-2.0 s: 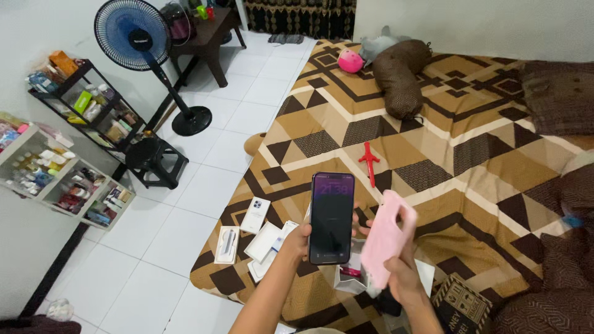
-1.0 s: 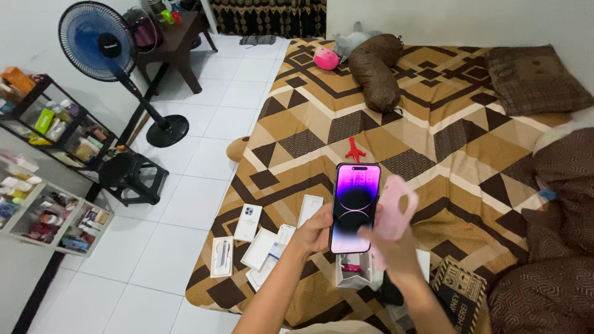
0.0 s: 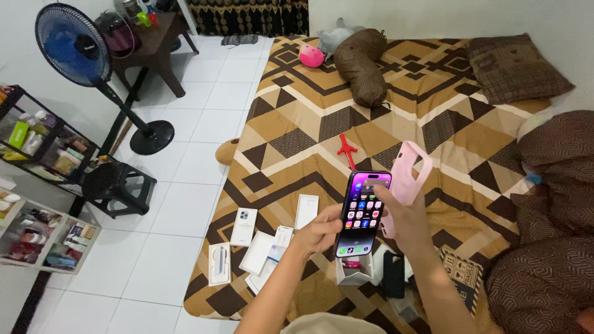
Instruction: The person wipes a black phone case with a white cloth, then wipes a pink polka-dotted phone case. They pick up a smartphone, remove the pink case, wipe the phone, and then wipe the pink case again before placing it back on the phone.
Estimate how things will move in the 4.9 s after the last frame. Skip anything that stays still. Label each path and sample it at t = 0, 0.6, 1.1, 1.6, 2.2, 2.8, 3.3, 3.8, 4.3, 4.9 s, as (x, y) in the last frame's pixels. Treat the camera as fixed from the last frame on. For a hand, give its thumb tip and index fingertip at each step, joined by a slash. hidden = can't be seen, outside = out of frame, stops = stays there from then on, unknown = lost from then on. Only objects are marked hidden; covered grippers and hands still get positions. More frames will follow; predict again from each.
dark purple smartphone: (363, 213) (353, 210) (344, 209) (330, 200) (329, 199) (350, 208) (363, 201) (349, 246) (359, 237) (331, 231)
pink phone case: (406, 186) (401, 210) (385, 216) (373, 223) (379, 230) (399, 218) (397, 216) (372, 248) (374, 252) (420, 278)
left hand: (339, 225)/(367, 210) (339, 223)/(359, 197) (346, 218)/(346, 196) (346, 207)/(328, 191) (340, 208)/(327, 185) (360, 219)/(340, 194) (370, 234)/(343, 192) (322, 239)/(381, 221) (347, 259)/(372, 211) (338, 233)/(329, 215)
right hand: (381, 190)/(390, 172) (383, 210)/(385, 200) (360, 224)/(376, 195) (348, 234)/(366, 206) (357, 238)/(367, 211) (375, 225)/(386, 195) (411, 202)/(386, 197) (384, 215)/(354, 212) (386, 230)/(363, 230) (427, 271)/(424, 271)

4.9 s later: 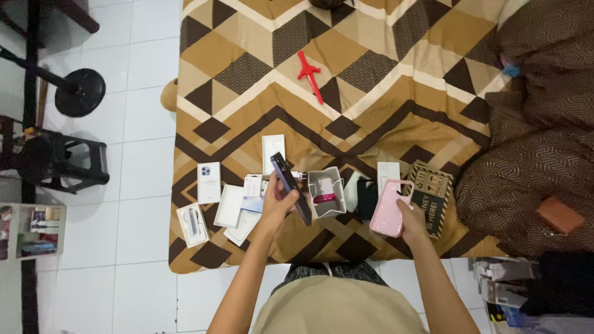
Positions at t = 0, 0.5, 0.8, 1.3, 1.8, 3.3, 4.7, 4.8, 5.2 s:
dark purple smartphone: (291, 188) (328, 192) (344, 195) (344, 205) (339, 208) (311, 197) (281, 181) (287, 190) (302, 198)
pink phone case: (392, 208) (415, 207) stops
white cloth: hidden hidden (376, 175) (360, 160) (358, 173) (314, 178) (298, 222) (307, 191) (312, 180)
left hand: (297, 191)/(288, 170) (324, 185)/(333, 178) (356, 200)/(352, 189) (355, 225)/(348, 177) (347, 241)/(342, 174) (308, 216)/(323, 166) (273, 214)/(285, 154) (288, 217)/(302, 157) (318, 227)/(320, 165)
right hand: (398, 200)/(396, 198) (437, 202)/(441, 202) (381, 189)/(381, 174) (375, 172)/(370, 151) (373, 180)/(364, 164) (323, 219)/(318, 180) (313, 241)/(301, 209) (319, 218)/(310, 183) (318, 212)/(314, 173)

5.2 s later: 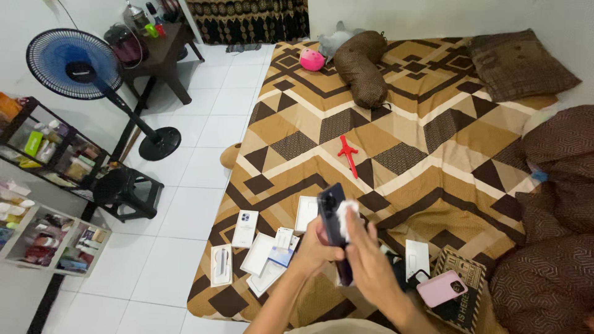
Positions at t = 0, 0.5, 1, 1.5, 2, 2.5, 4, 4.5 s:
dark purple smartphone: (335, 232) (339, 234) (347, 254) (346, 254) (347, 250) (346, 241) (327, 238) (333, 254)
white cloth: (346, 217) (349, 208) (354, 209) (352, 204) (359, 205) (355, 216) (323, 223) (334, 214)
left hand: (347, 255)/(353, 210) (350, 264)/(351, 206) (355, 278)/(362, 231) (350, 276)/(359, 230) (354, 275)/(361, 222) (354, 265)/(350, 213) (336, 240)/(331, 218) (340, 252)/(337, 234)
right hand: (348, 246)/(348, 212) (354, 240)/(354, 207) (365, 232)/(358, 204) (366, 217)/(354, 200) (363, 223)/(362, 197) (354, 236)/(358, 215) (338, 246)/(330, 223) (345, 236)/(335, 214)

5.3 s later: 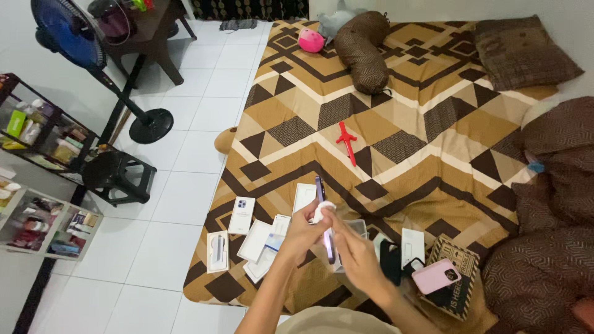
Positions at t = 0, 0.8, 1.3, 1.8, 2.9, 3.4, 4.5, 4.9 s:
dark purple smartphone: (325, 220) (314, 210) (372, 251) (412, 278) (461, 283) (452, 269) (461, 287) (461, 287)
pink phone case: (436, 276) (436, 276) (436, 276) (436, 276) (431, 260) (416, 260) (439, 235) (390, 233)
white cloth: (323, 212) (323, 244) (377, 270) hidden (468, 302) (456, 288) (455, 226) (420, 215)
left hand: (331, 219)/(331, 207) (317, 224)/(324, 203) (370, 258)/(373, 236) (420, 289)/(398, 259) (411, 277)/(406, 258) (395, 266)/(393, 266) (424, 268)/(420, 233) (360, 236)/(384, 237)
right hand: (338, 232)/(328, 211) (333, 260)/(326, 235) (380, 275)/(377, 265) (407, 306)/(407, 276) (446, 293)/(468, 301) (435, 276)/(458, 287) (460, 233)/(453, 220) (397, 221)/(395, 202)

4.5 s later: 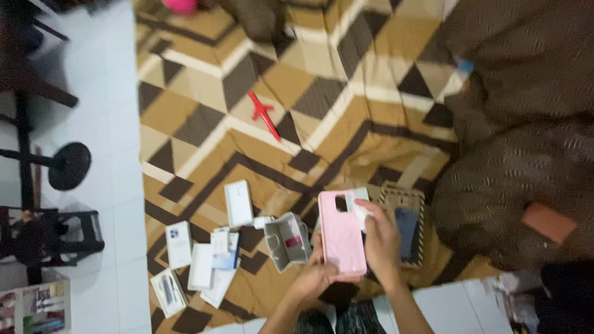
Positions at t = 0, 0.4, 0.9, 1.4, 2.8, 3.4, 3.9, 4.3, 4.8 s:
pink phone case: (343, 234) (266, 269) (196, 317) outside outside outside outside outside outside
white cloth: (362, 212) (292, 240) (124, 308) outside outside outside (315, 310) hidden hidden
left hand: (337, 273)/(333, 225) (237, 280)/(277, 260) (165, 319)/(217, 304) outside/(164, 294) outside/(302, 327) outside/(288, 312) outside/(284, 313) outside/(279, 295) outside/(249, 308)
right hand: (368, 220)/(359, 204) (239, 285)/(224, 265) (138, 326)/(129, 312) outside outside outside (318, 316)/(316, 305) outside/(300, 316) outside/(282, 329)

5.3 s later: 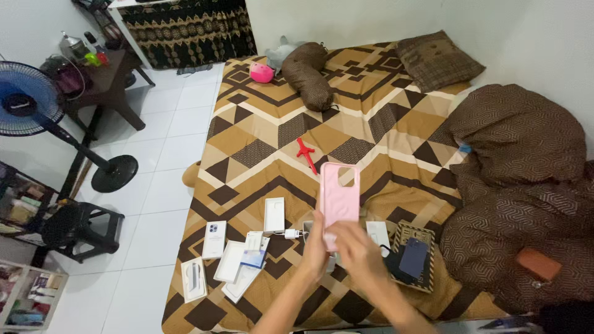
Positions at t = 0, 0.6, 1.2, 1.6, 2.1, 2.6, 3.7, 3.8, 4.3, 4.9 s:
pink phone case: (340, 206) (346, 228) (338, 232) (331, 231) (334, 228) (337, 235) (328, 230) (321, 229) (274, 218) (283, 211)
white cloth: hidden (351, 195) (339, 203) (327, 226) (326, 246) (338, 214) (324, 195) (318, 203) (307, 221) (294, 241)
left hand: (317, 213)/(340, 213) (320, 228)/(339, 219) (314, 231)/(332, 219) (306, 233)/(314, 215) (309, 231)/(314, 214) (315, 234)/(323, 223) (311, 229)/(318, 209) (304, 226)/(311, 207) (253, 225)/(255, 206) (263, 221)/(267, 202)
right hand: (337, 233)/(328, 226) (351, 199)/(351, 191) (336, 205)/(335, 195) (330, 227)/(326, 220) (324, 245)/(324, 236) (335, 218)/(332, 208) (326, 195)/(324, 189) (318, 204)/(313, 198) (292, 259)/(281, 252) (303, 236)/(294, 230)

